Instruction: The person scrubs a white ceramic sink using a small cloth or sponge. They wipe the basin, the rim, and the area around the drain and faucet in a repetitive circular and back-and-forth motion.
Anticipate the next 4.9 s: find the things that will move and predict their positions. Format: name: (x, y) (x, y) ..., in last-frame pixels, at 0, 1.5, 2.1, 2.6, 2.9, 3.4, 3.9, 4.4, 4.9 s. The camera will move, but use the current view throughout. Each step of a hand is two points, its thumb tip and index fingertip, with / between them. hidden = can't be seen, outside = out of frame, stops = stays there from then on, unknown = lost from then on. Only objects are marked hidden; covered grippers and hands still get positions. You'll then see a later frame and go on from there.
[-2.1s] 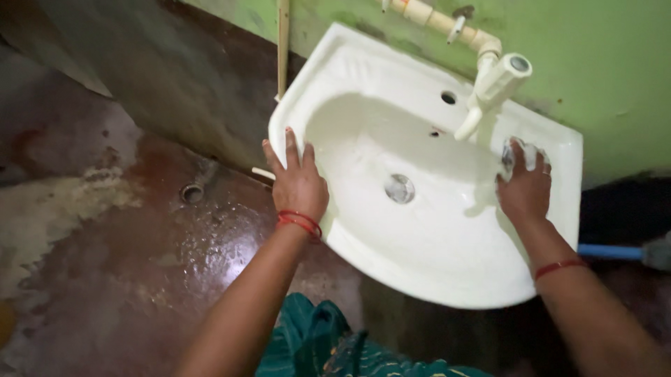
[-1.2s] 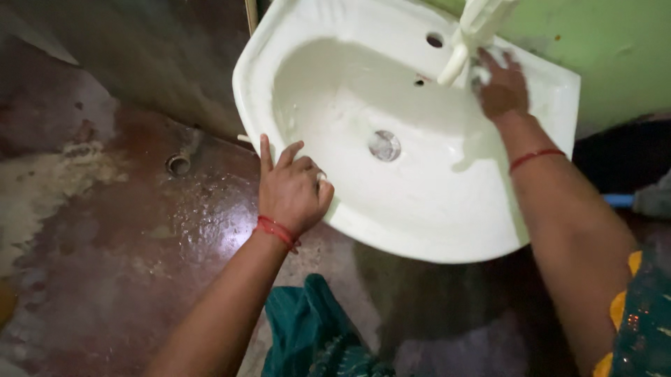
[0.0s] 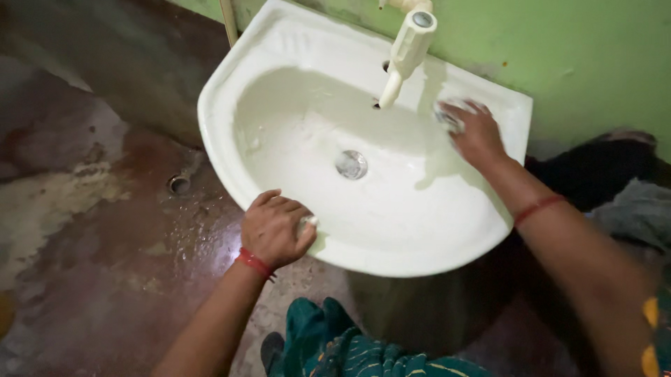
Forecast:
soapy dark scrub pad: (451, 116) (429, 74) (380, 58) (407, 65) (423, 70) (457, 115) (490, 160) (463, 202) (399, 234)
left hand: (312, 223)/(306, 215) (305, 228)/(302, 220) (308, 228)/(304, 217) (310, 232)/(304, 221) (303, 227)/(300, 219) (305, 225)/(302, 217) (309, 216)/(305, 212) (310, 209)/(305, 209) (311, 208)/(307, 204)
right hand: (449, 132)/(440, 105) (417, 86)/(416, 64) (407, 80)/(392, 55) (422, 79)/(420, 60) (413, 87)/(411, 69) (408, 80)/(401, 54) (482, 180)/(477, 148) (467, 220)/(443, 197) (395, 253)/(374, 229)

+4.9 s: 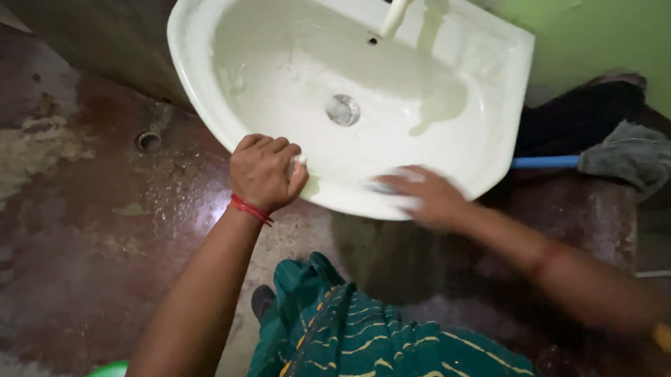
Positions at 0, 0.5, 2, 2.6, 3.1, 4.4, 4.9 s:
soapy dark scrub pad: (395, 186) (362, 186) (279, 129) (314, 155) (307, 140) (358, 167) (348, 157)
left hand: (301, 161)/(296, 158) (299, 165)/(294, 154) (268, 170)/(263, 155) (283, 196)/(273, 194) (274, 199)/(264, 193) (278, 164)/(270, 153) (277, 158)/(272, 149)
right hand: (392, 206)/(369, 182) (373, 200)/(344, 176) (291, 140)/(267, 119) (327, 167)/(300, 141) (309, 153)/(297, 129) (356, 172)/(341, 168) (348, 153)/(332, 155)

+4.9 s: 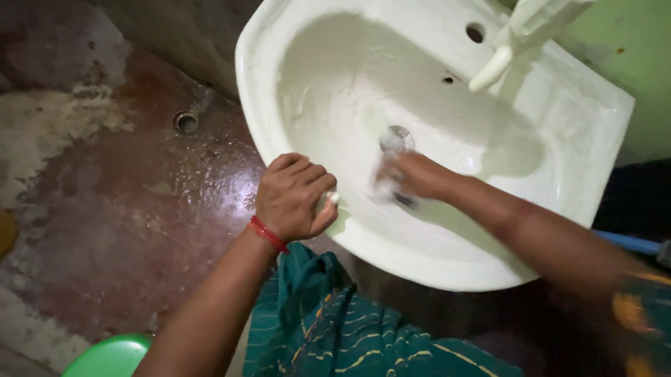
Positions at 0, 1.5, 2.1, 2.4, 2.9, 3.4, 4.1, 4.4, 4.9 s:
soapy dark scrub pad: (394, 190) (354, 186) (377, 216) (380, 220) (393, 225) (424, 244) (359, 194) (486, 248) (457, 226)
left hand: (332, 198)/(327, 187) (344, 191)/(335, 143) (340, 182)/(331, 146) (342, 180)/(333, 140) (342, 178)/(334, 144) (339, 176)/(333, 145) (335, 169)/(327, 154) (324, 170)/(319, 164) (321, 170)/(318, 163)
right hand: (395, 185)/(378, 186) (354, 183)/(337, 175) (373, 209)/(353, 209) (375, 222)/(359, 213) (387, 222)/(368, 220) (417, 244)/(393, 240) (354, 190)/(335, 178) (472, 245)/(450, 242) (458, 228)/(431, 222)

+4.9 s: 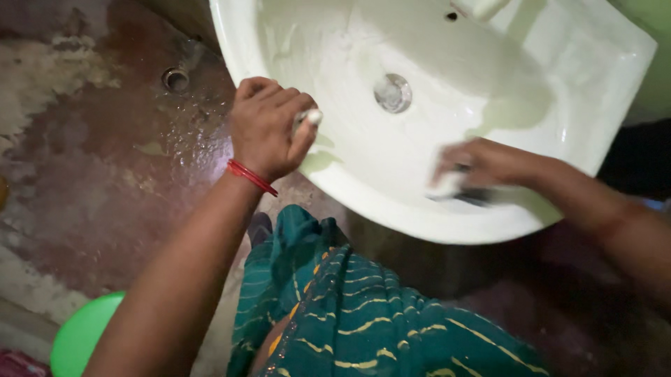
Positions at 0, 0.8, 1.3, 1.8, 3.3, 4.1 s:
soapy dark scrub pad: (459, 187) (391, 136) (448, 203) (472, 221) (361, 163) (361, 123)
left hand: (312, 120)/(310, 114) (308, 118)/(306, 115) (308, 117)/(305, 113) (305, 114)/(304, 112) (298, 94)/(285, 51) (306, 124)/(301, 119)
right hand: (460, 190)/(432, 184) (396, 136)/(379, 120) (443, 202)/(420, 195) (461, 221)/(442, 222) (369, 161)/(346, 152) (363, 120)/(351, 104)

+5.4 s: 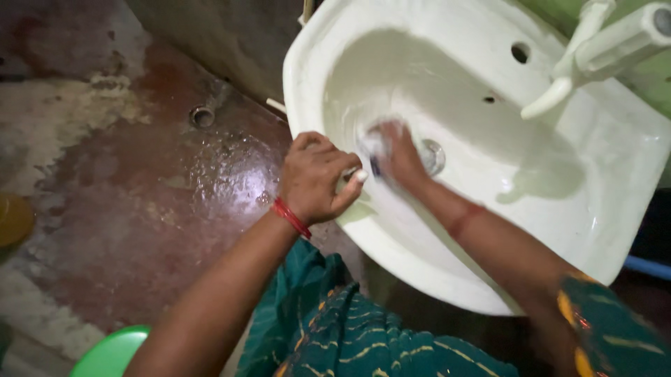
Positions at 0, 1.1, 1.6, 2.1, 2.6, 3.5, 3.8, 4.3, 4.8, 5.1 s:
soapy dark scrub pad: (375, 152) (371, 161) (358, 142) (356, 113) (376, 130) (397, 176) (394, 142) (380, 195) (415, 205) (479, 169)
left hand: (362, 175)/(355, 169) (354, 176)/(349, 174) (351, 174)/(348, 171) (352, 176)/(349, 169) (349, 175)/(346, 173) (350, 174)/(349, 169) (352, 170)/(350, 168) (352, 170)/(350, 165) (393, 196)/(387, 194) (391, 194)/(386, 194)
right hand: (379, 156)/(375, 130) (366, 170)/(364, 144) (358, 152)/(354, 124) (354, 132)/(356, 105) (380, 136)/(375, 112) (396, 171)/(388, 156) (390, 143)/(387, 126) (385, 209)/(375, 185) (426, 219)/(415, 201) (477, 176)/(470, 168)

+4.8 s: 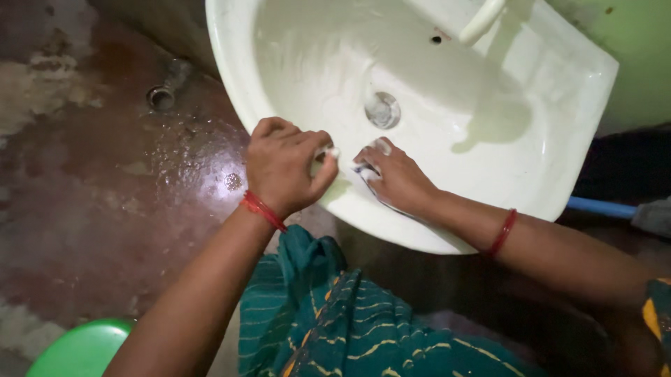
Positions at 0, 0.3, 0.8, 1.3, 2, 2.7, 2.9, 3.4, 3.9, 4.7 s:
soapy dark scrub pad: (368, 172) (431, 134) (373, 167) (411, 169) (371, 150) (314, 100) (397, 199) (321, 145) (307, 124) (330, 147)
left hand: (331, 152)/(325, 152) (329, 150)/(325, 152) (329, 150)/(327, 150) (333, 159)/(330, 160) (334, 159)/(330, 157) (318, 160)/(311, 154) (294, 149)/(291, 137) (287, 153)/(285, 138) (283, 147)/(281, 133) (279, 154)/(277, 137)
right hand: (380, 185)/(369, 169) (429, 141)/(423, 135) (379, 170)/(370, 156) (413, 167)/(395, 163) (368, 144)/(357, 137) (316, 101)/(302, 86) (390, 210)/(380, 192) (316, 152)/(309, 122) (305, 135)/(302, 102) (324, 160)/(322, 130)

